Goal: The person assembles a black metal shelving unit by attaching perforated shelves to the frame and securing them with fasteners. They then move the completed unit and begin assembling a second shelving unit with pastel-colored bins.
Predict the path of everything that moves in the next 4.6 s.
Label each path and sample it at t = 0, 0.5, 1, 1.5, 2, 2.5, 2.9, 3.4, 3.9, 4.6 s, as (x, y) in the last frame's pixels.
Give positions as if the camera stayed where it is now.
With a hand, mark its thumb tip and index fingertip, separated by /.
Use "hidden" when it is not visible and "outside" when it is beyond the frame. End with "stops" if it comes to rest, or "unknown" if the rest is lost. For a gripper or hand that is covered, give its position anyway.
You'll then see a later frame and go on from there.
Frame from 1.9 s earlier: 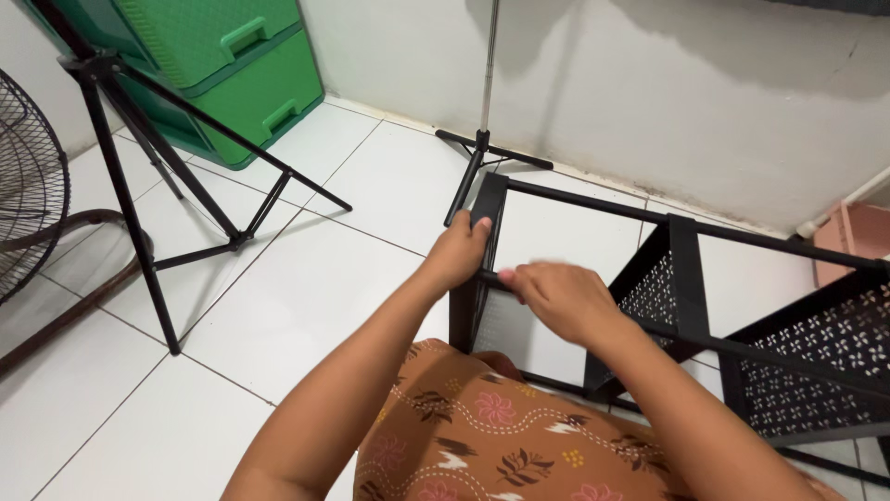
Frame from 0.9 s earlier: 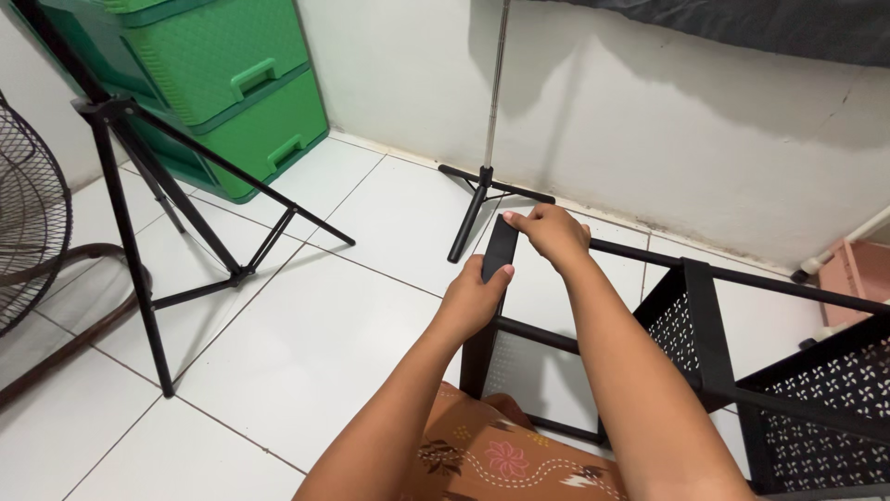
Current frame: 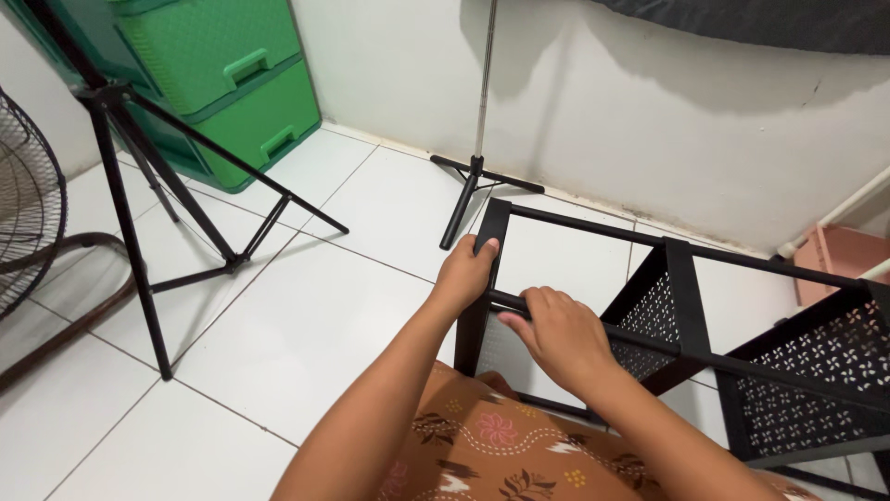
black metal shelving unit: (662, 320) (663, 313) (668, 322) (666, 334) (662, 342) (657, 336) (664, 338) (668, 292) (677, 271) (674, 292)
left hand: (494, 240)/(484, 245) (492, 242)/(482, 243) (512, 253)/(483, 246) (502, 264)/(481, 250) (483, 222)/(468, 225) (506, 211)/(501, 205) (502, 211)/(497, 197) (530, 210)/(504, 199) (507, 243)/(494, 232) (494, 291)/(480, 276)
right hand: (498, 316)/(528, 307) (497, 305)/(532, 313) (503, 308)/(532, 312) (655, 260)/(703, 215) (651, 245)/(677, 265) (654, 276)/(687, 274) (664, 271)/(673, 282) (670, 270)/(686, 280) (649, 287)/(694, 290) (620, 326)/(669, 315)

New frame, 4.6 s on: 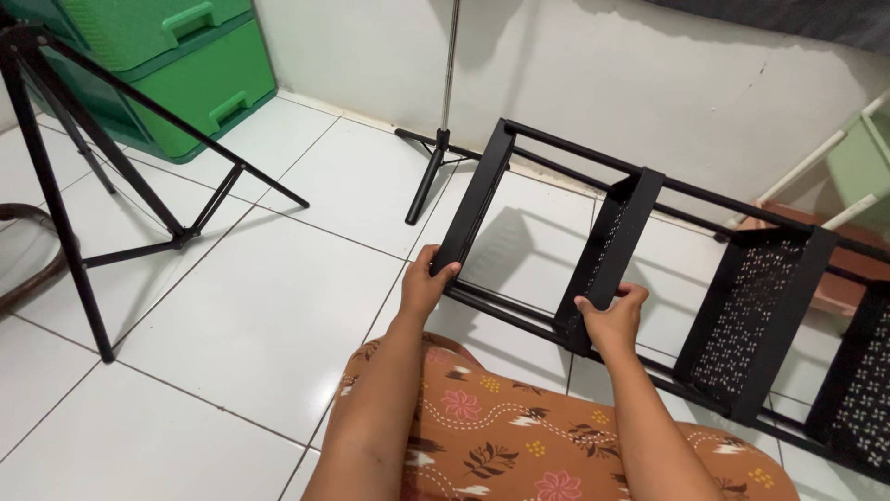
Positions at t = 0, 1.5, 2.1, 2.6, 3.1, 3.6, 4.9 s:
black metal shelving unit: (629, 264) (623, 306) (628, 310) (631, 307) (626, 306) (623, 305) (633, 316)
left hand: (459, 266)/(445, 252) (476, 258)/(476, 238) (469, 269)/(461, 238) (453, 266)/(457, 228) (441, 248)/(455, 230) (447, 247)/(453, 237) (462, 268)/(466, 261)
right hand: (579, 298)/(623, 286) (566, 295)/(589, 298) (561, 305)/(585, 306) (534, 302)/(541, 284) (463, 273)/(476, 253) (449, 265)/(460, 248) (475, 283)/(481, 273)

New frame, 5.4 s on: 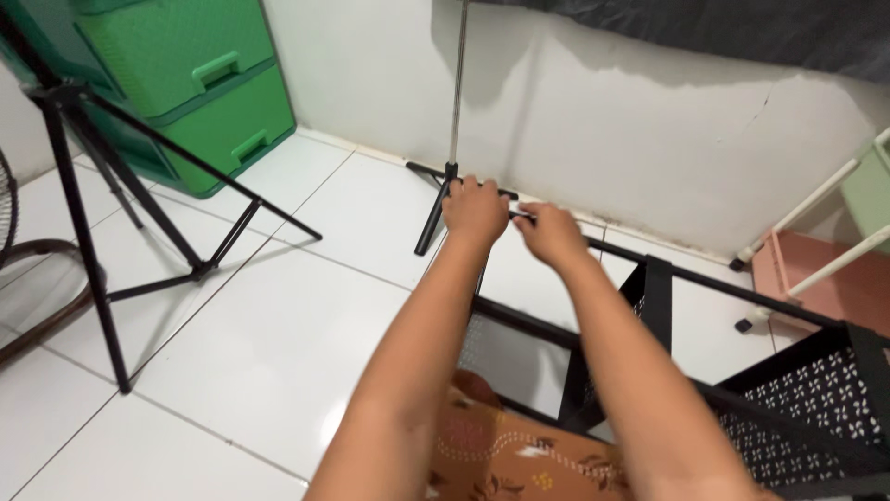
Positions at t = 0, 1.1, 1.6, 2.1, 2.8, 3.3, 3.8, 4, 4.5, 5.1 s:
left hand: (506, 199)/(490, 192) (525, 225)/(514, 211) (530, 220)/(516, 211) (529, 221)/(511, 208) (507, 216)/(507, 206) (508, 218)/(508, 210) (502, 221)/(492, 206) stops
right hand: (517, 219)/(521, 207) (531, 228)/(537, 218) (534, 227)/(536, 224) (528, 226)/(533, 221) (523, 220)/(521, 208) (521, 220)/(519, 207) (511, 212)/(511, 203) stops

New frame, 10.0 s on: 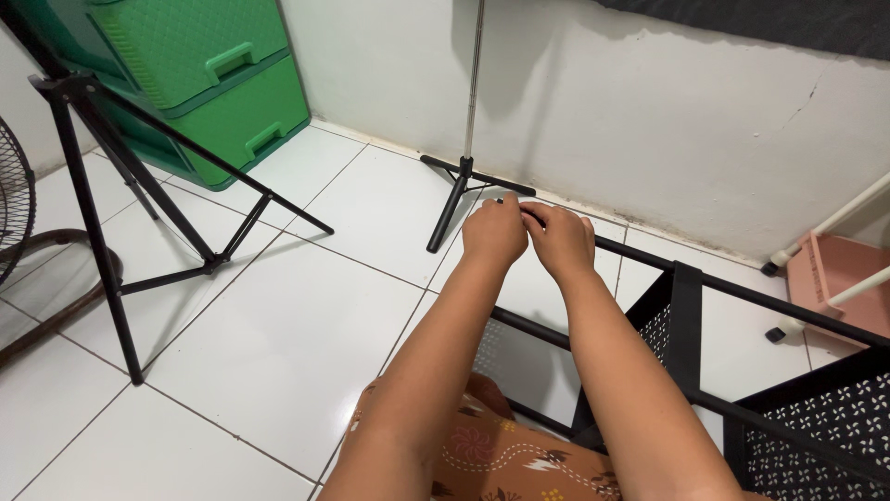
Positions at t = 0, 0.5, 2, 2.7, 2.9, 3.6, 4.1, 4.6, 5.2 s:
left hand: (517, 223)/(508, 210) (516, 224)/(508, 210) (516, 224)/(508, 210) (516, 223)/(508, 209) (516, 224)/(508, 209) (517, 222)/(506, 209) (520, 216)/(511, 199) (515, 199)/(509, 203) (515, 202)/(507, 206)

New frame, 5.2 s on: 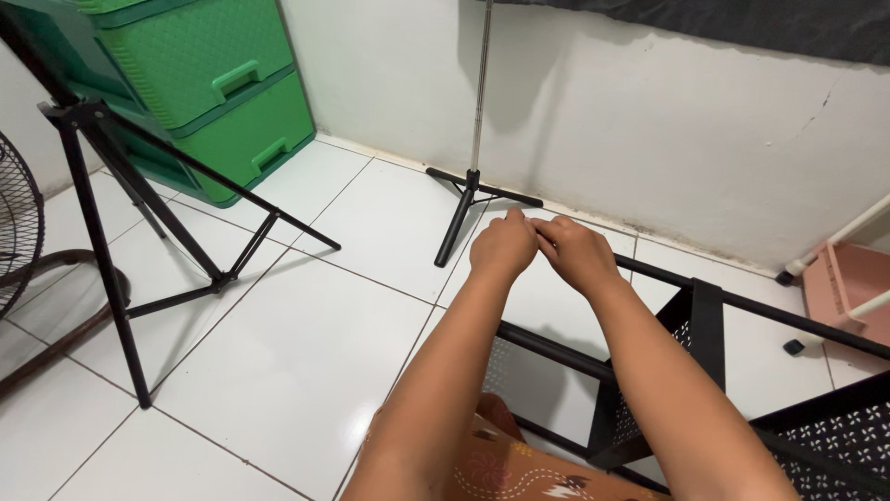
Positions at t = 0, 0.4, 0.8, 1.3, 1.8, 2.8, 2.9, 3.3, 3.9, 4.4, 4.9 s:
left hand: (524, 220)/(516, 224) (527, 222)/(517, 225) (548, 221)/(531, 226) (565, 238)/(541, 239) (571, 236)/(552, 234) (568, 235)/(551, 236) (569, 234)/(552, 234) (569, 235)/(552, 234) (568, 235)/(552, 236) (569, 235)/(553, 234) (577, 244)/(568, 234)
right hand: (534, 235)/(530, 224) (536, 240)/(534, 230) (554, 257)/(576, 258) (568, 251)/(576, 260) (569, 242)/(575, 259) (571, 246)/(574, 256) (571, 247)/(573, 257) (572, 248)/(573, 257) (572, 247)/(575, 257) (573, 246)/(574, 257) (579, 243)/(590, 226)

